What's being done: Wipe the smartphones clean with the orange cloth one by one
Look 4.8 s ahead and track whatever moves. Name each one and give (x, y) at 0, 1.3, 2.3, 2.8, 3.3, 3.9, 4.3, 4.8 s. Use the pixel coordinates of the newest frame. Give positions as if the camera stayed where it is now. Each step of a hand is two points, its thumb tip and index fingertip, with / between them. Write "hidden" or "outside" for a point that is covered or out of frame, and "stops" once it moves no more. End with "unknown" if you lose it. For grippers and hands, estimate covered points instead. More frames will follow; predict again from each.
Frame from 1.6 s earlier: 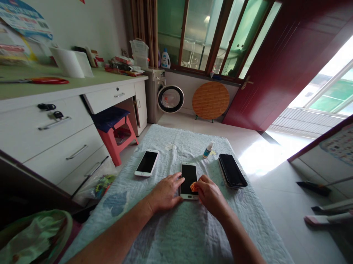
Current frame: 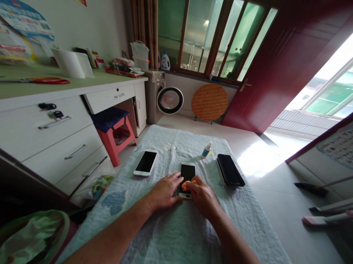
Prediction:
orange cloth: (186, 186) (193, 163) (188, 163) (184, 164) (186, 164) (191, 165) (185, 167) (193, 164)
right hand: (190, 188)/(184, 191) (196, 164)/(192, 167) (191, 164)/(188, 167) (189, 166)/(184, 166) (190, 165)/(186, 167) (196, 167)/(191, 166) (190, 168)/(186, 170) (196, 166)/(193, 168)

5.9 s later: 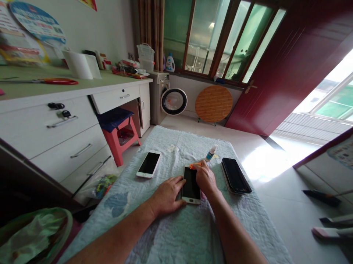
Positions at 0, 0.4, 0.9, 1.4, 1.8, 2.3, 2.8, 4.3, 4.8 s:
orange cloth: (192, 167) (194, 169) (185, 169) (182, 168) (185, 166) (197, 166) (196, 168) (187, 175) (187, 173)
right hand: (197, 170)/(191, 169) (198, 172)/(193, 171) (190, 171)/(185, 172) (187, 171)/(183, 171) (190, 169)/(186, 169) (201, 169)/(197, 172) (199, 171)/(195, 172) (192, 175)/(185, 176) (193, 175)/(186, 175)

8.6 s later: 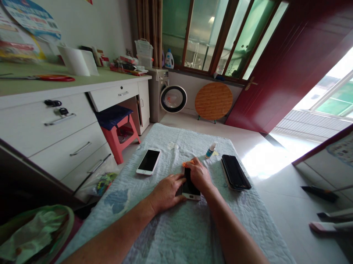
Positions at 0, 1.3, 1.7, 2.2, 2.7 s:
orange cloth: (184, 165) (184, 163) (195, 163) (190, 167) (193, 164)
right hand: (190, 168)/(184, 167) (190, 167)/(184, 165) (199, 166)/(194, 166) (195, 171)/(189, 170) (198, 167)/(192, 166)

